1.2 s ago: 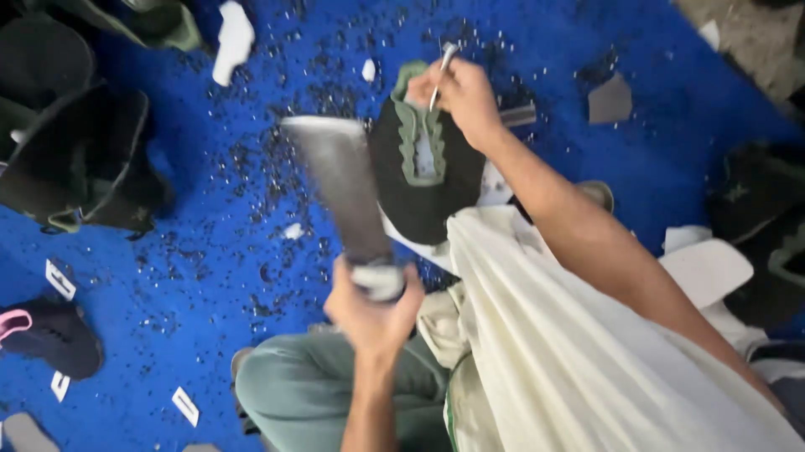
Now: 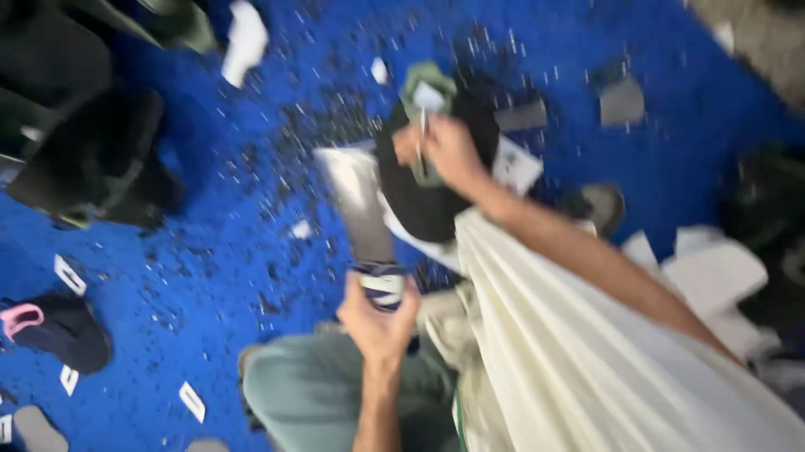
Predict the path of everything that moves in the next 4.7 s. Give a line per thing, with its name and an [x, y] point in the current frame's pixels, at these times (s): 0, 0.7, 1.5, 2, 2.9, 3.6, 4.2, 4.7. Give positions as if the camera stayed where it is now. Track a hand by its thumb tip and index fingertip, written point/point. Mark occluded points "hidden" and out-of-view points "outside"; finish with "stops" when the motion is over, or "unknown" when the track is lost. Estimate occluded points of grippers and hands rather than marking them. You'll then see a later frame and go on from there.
flat metal striking bar with cloth-wrapped handle: [362, 226] [398, 209] [309, 366] [387, 298] [337, 359] stops
thin metal hole punch: [421, 141] [418, 118] [415, 91] [521, 80] outside hidden hidden [506, 156]
black shoe upper with green trim: [434, 161] [434, 161] [434, 161] [434, 161] outside hidden hidden outside
black shoe upper with green trim: hidden hidden hidden hidden hidden [438, 137] [427, 161] [441, 144]
left hand: [410, 280]/[380, 270] [413, 263]/[387, 251] [404, 302]/[335, 283] [387, 332]/[353, 308] [357, 237]/[345, 212] [389, 160]/[386, 135] [413, 230]/[429, 197] [391, 190]/[364, 165]
right hand: [410, 141]/[403, 148] [405, 152]/[397, 148] [408, 90]/[407, 95] [527, 73]/[509, 81] outside [461, 157]/[461, 133] [477, 204]/[451, 176] [509, 157]/[492, 132]

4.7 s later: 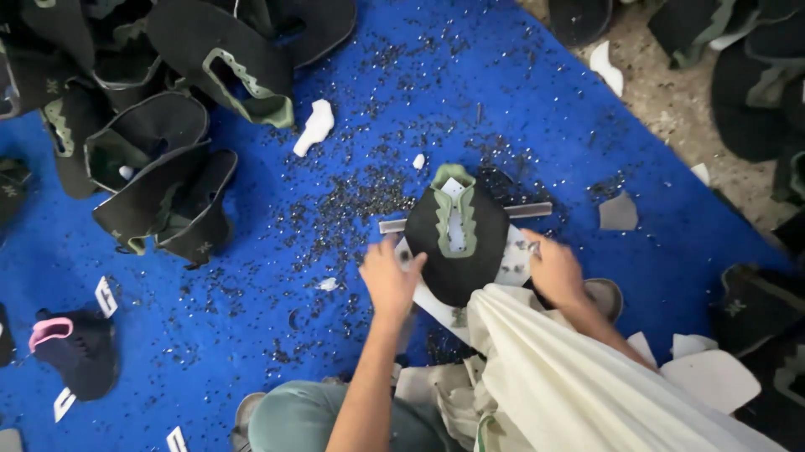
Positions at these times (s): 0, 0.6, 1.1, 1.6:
thin metal hole punch: [533, 249] [573, 238] [612, 251] [786, 292]
left hand: [431, 262]/[411, 237] [454, 260]/[422, 223] [453, 257]/[428, 218] [436, 259]/[408, 233]
right hand: [535, 250]/[523, 227] [568, 244]/[563, 230] [604, 252]/[600, 246] [761, 284]/[793, 289]

